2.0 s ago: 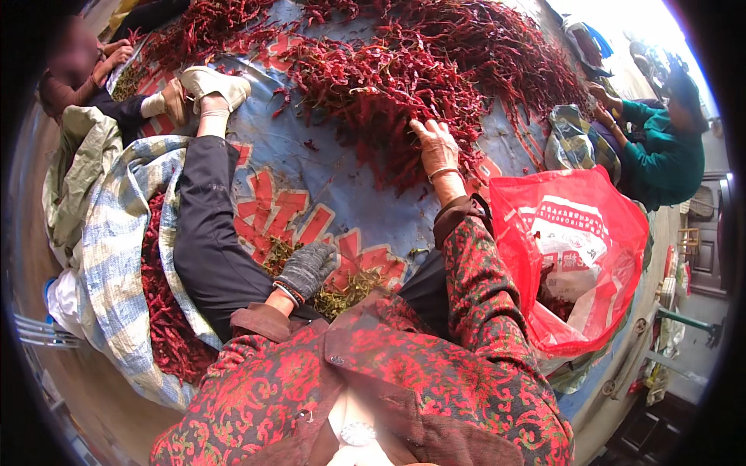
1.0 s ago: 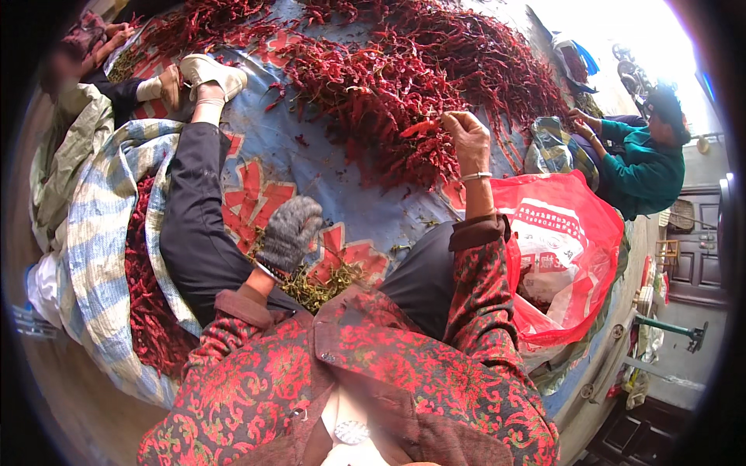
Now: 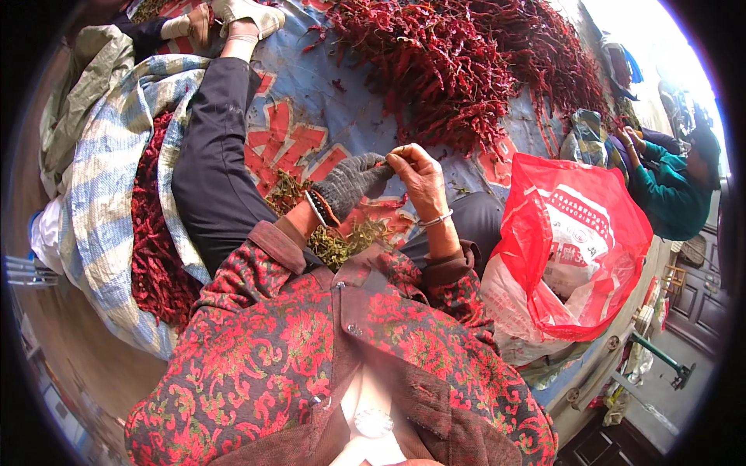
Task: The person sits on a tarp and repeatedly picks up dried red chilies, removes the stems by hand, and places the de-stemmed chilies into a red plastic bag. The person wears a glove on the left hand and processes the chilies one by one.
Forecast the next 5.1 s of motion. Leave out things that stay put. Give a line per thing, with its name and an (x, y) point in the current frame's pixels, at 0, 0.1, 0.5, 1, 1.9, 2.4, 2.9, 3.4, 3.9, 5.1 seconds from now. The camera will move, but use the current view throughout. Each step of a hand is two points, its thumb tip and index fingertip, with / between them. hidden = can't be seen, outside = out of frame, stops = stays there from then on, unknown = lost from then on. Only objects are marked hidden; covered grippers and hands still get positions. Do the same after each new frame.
bunch of dried red chilies: (384, 164) (381, 170) (366, 174) (350, 179) (355, 186) (343, 173) (350, 176) (348, 172) (340, 139) (349, 160)
dried red chili: hidden hidden hidden hidden hidden hidden (439, 91) (407, 59) (365, 155) (359, 158)
left hand: (388, 170)/(395, 173) (386, 180)/(394, 180) (351, 189)/(356, 188) (361, 181)/(365, 173) (364, 195)/(368, 198) (359, 178)/(359, 179) (362, 181)/(361, 182) (362, 178)/(359, 175) (354, 145)/(357, 136) (362, 163)/(366, 161)
right hand: (390, 158)/(391, 157) (388, 163)/(390, 162) (359, 232)/(358, 216) (368, 181)/(369, 181) (387, 202)/(380, 190) (452, 110)/(446, 103) (443, 92)/(445, 87) (420, 67)/(420, 62) (376, 125)/(375, 130) (377, 132)/(376, 135)

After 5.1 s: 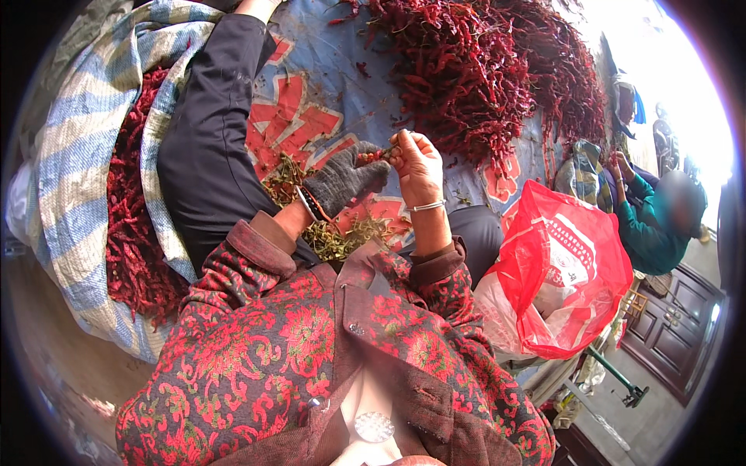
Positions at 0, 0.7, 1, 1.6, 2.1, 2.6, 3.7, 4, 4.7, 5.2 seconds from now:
bunch of dried red chilies: (368, 157) (346, 145) (336, 139) (345, 139) (348, 137) (377, 177) (343, 141) (350, 144) stops
dried red chili: (380, 157) (350, 174) (336, 183) (342, 181) (347, 180) hidden hidden hidden hidden hidden
dried red chili: hidden hidden hidden (458, 112) (439, 102) (386, 180) (350, 132) (360, 131) stops
left hand: (384, 163)/(386, 162) (378, 202)/(389, 196) (362, 150)/(361, 151) (368, 146)/(363, 141) (371, 150)/(365, 139) (388, 177)/(381, 171) (356, 142)/(352, 145) (367, 149)/(366, 150) stops
right hand: (405, 134)/(402, 136) (381, 159)/(378, 162) (379, 208)/(373, 197) (468, 131)/(475, 126) (455, 128)/(460, 122) (382, 182)/(396, 169) (350, 206)/(349, 200) (469, 141)/(466, 134) (454, 124)/(454, 121) (444, 116)/(447, 120)

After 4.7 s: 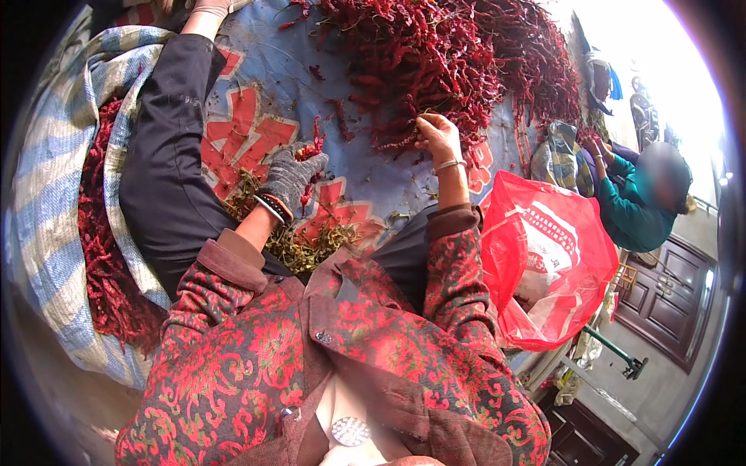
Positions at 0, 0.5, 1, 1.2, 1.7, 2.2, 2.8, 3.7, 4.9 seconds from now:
bunch of dried red chilies: (309, 151) (310, 155) (335, 171) (333, 177) (338, 181) (321, 164) (319, 163) (319, 164) (332, 169)
dried red chili: (317, 136) (318, 139) (348, 153) (349, 161) (355, 166) (340, 148) (338, 147) (336, 147) (352, 156)
thin pale dried chili: (400, 142) (391, 157) (377, 180) (362, 190) (362, 193) hidden hidden hidden hidden
long dried red chili: hidden hidden hidden hidden hidden hidden hidden (429, 127) (345, 186)
left hand: (324, 157)/(322, 155) (326, 163)/(322, 159) (351, 181)/(356, 174) (356, 194)/(358, 193) (353, 189)/(352, 185) (336, 173)/(333, 167) (335, 172)/(330, 166) (333, 170)/(329, 161) (350, 180)/(355, 184)
right hand: (415, 119)/(416, 116) (405, 111)/(409, 114) (409, 159)/(410, 159) (375, 154)/(378, 158) (383, 194)/(384, 186) (498, 199)/(499, 191) (448, 126)/(447, 131) (441, 117)/(441, 122) (355, 164)/(357, 168)

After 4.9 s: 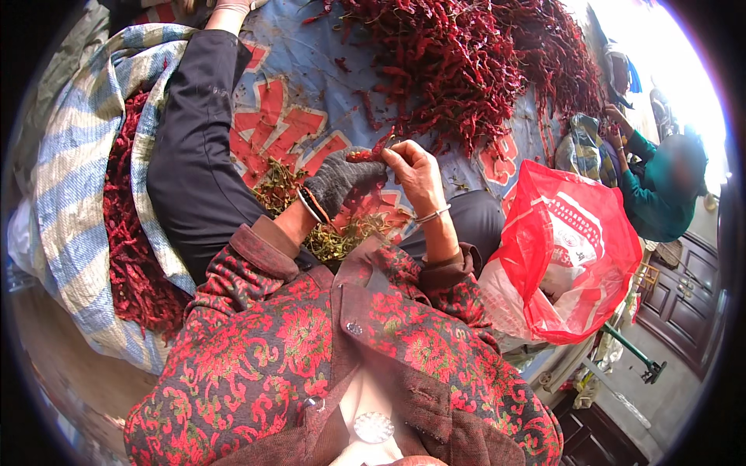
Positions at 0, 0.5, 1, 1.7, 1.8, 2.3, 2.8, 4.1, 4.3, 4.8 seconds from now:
bunch of dried red chilies: (362, 155) (362, 155) (386, 206) (357, 154) (354, 154) (342, 149) (340, 157) (357, 156) stops
dried red chili: (382, 142) (379, 141) (373, 138) (366, 134) (365, 136) (344, 118) (342, 121) (371, 138) (371, 144) (378, 146)
long dried red chili: (375, 172) (357, 192) (358, 188) (360, 182) (358, 183) (358, 184) (349, 181) hidden hidden hidden
dried red chili: hidden hidden hidden hidden hidden hidden (410, 134) (367, 188) (361, 189) (356, 191)
left hand: (381, 165)/(385, 170) (374, 165)/(379, 165) (382, 209)/(387, 199) (364, 163)/(372, 165) (365, 164)/(371, 167) (355, 148)/(362, 144) (343, 142)/(346, 138) (374, 163)/(373, 159) (373, 166)/(373, 163) (374, 167)/(374, 169)
right hand: (385, 151)/(386, 155) (394, 157)/(389, 155) (380, 164)/(379, 170) (380, 151)/(381, 149) (376, 153)/(378, 150) (369, 186)/(369, 175) (430, 129)/(427, 122) (370, 153)/(370, 152) (376, 158)/(375, 158) (380, 151)/(378, 159)

